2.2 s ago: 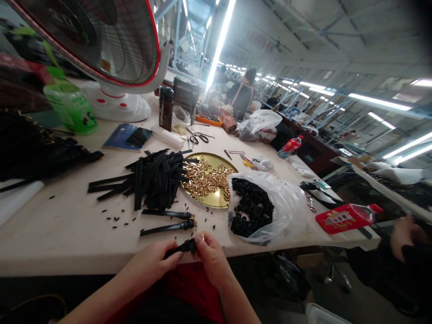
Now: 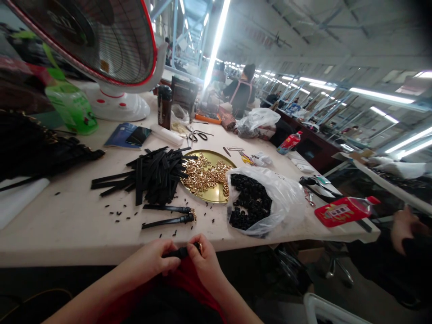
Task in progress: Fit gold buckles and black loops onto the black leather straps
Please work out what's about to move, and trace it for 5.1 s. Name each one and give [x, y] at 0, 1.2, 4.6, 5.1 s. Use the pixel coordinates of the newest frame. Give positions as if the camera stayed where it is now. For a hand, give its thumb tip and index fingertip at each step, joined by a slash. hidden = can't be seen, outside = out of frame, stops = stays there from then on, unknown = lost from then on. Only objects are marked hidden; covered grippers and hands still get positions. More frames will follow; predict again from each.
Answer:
black leather strap with gold buckle: [180, 253] [179, 258] [165, 212] [165, 212]
left hand: [180, 261]/[180, 260] [181, 262]/[178, 272] unknown

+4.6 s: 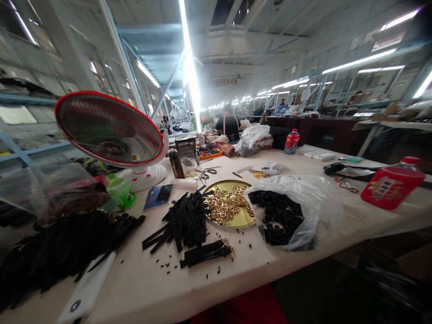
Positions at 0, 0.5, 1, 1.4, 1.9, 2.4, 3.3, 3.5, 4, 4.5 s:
black leather strap: hidden hidden hidden [165, 219] [197, 233] [202, 256] [220, 260] [219, 251] [215, 242] [213, 244]
small black loop: hidden hidden hidden hidden hidden hidden [266, 219] [260, 215] [228, 229] [224, 230]

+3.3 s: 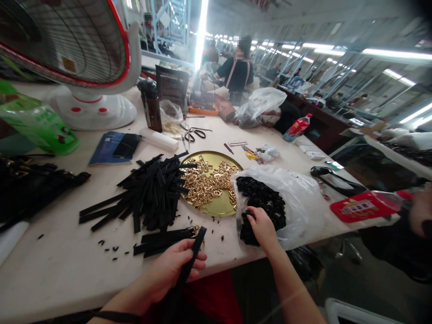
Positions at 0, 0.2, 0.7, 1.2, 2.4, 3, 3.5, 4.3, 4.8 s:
black leather strap: [186, 269] [188, 259] [185, 248] [181, 247] [178, 237] [160, 246] [165, 256] [171, 258] [170, 261]
small black loop: [247, 212] [246, 213] [206, 233] [200, 230] [184, 233] hidden hidden hidden hidden
gold buckle: hidden hidden hidden hidden [210, 197] [182, 233] [191, 238] [186, 253] [183, 258]
left hand: [202, 250]/[203, 246] [202, 244]/[204, 245] [194, 246]/[196, 252] [192, 244]/[191, 254] [184, 233]/[182, 244] [181, 228]/[180, 233] [184, 244]/[183, 251] [183, 250]/[180, 257] [182, 257]/[179, 263]
right hand: [251, 214]/[247, 208] [246, 215]/[243, 208] [212, 231]/[208, 226] [203, 236]/[206, 228] [210, 200]/[210, 200] [184, 236]/[181, 236] [194, 238]/[195, 241] [184, 262]/[184, 257] [181, 262]/[186, 257]

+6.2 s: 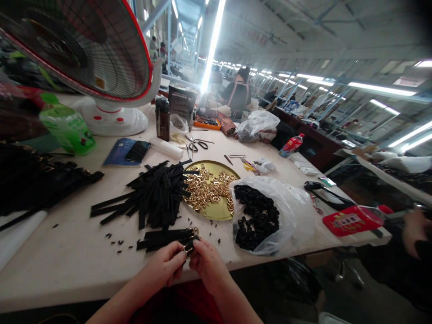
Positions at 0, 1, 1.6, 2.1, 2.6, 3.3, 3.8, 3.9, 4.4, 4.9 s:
black leather strap: [179, 256] [184, 256] [185, 258] [186, 258] [187, 258] [190, 257] [183, 260] [184, 259] [185, 256] [184, 249]
gold buckle: [189, 250] [191, 256] [192, 260] [191, 263] [189, 261] [190, 259] [188, 261] [189, 259] [190, 259] [192, 248]
left hand: [191, 251]/[185, 260] [193, 249]/[187, 263] [192, 253]/[187, 266] [193, 253]/[187, 268] [187, 254]/[184, 269] [186, 254]/[183, 270] [188, 260]/[184, 269] [189, 259]/[184, 269] [189, 259]/[185, 269] [193, 250]/[185, 256]
right hand: [195, 240]/[194, 247] [197, 245]/[191, 252] [198, 247]/[195, 252] [194, 252]/[193, 253] [195, 249]/[194, 252] [191, 255]/[190, 252] [190, 258]/[191, 255] [190, 257]/[191, 253] [193, 254]/[191, 251] [192, 250]/[189, 252]

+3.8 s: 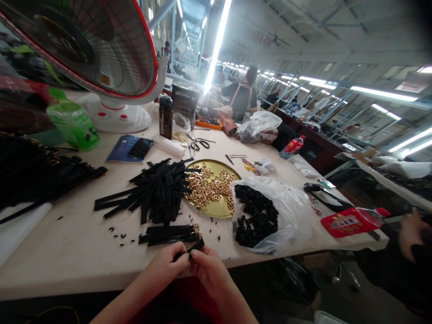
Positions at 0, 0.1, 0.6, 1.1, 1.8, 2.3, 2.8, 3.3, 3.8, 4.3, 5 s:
black leather strap: [184, 254] [184, 253] [186, 250] [185, 244] [185, 236] [193, 235] [181, 238] [182, 243] [177, 244] [176, 249] [181, 254]
gold buckle: [189, 255] [190, 253] [191, 253] [192, 242] hidden hidden hidden hidden hidden hidden [200, 240]
small black loop: hidden hidden hidden hidden [247, 206] [210, 225] [193, 229] [192, 235] [187, 239] [186, 246] [189, 250]
left hand: [188, 254]/[184, 263] [189, 253]/[185, 262] [189, 253]/[186, 262] [193, 244]/[186, 250] [196, 237]/[192, 242] [202, 234]/[197, 241] [191, 236]/[188, 245] [190, 242]/[191, 246] [183, 244]/[181, 236] [182, 247]/[183, 255] [186, 259]/[189, 252]
right hand: [191, 252]/[191, 249] [191, 250]/[191, 247] [194, 248]/[192, 245] [193, 244]/[190, 246] [247, 209]/[246, 207] [207, 229]/[212, 229] [196, 234]/[199, 232] [193, 237]/[193, 232] [187, 241]/[186, 238] [196, 240]/[188, 249] [194, 241]/[198, 247]

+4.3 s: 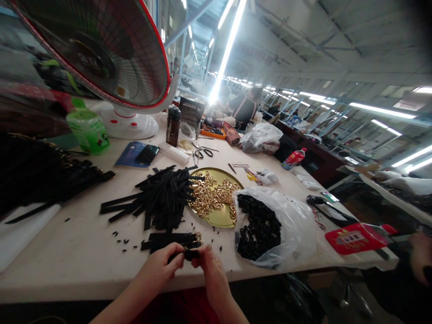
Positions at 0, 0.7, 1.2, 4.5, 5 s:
black leather strap: [179, 257] [183, 263] [183, 266] hidden hidden
black leather strap: hidden hidden hidden [157, 178] [195, 255]
left hand: [186, 256]/[185, 263] [188, 269]/[191, 261] [184, 271]/[188, 271] [162, 179]/[161, 178] [194, 260]/[190, 267]
right hand: [200, 248]/[191, 258] [197, 250]/[201, 257] [194, 255]/[196, 254] unknown

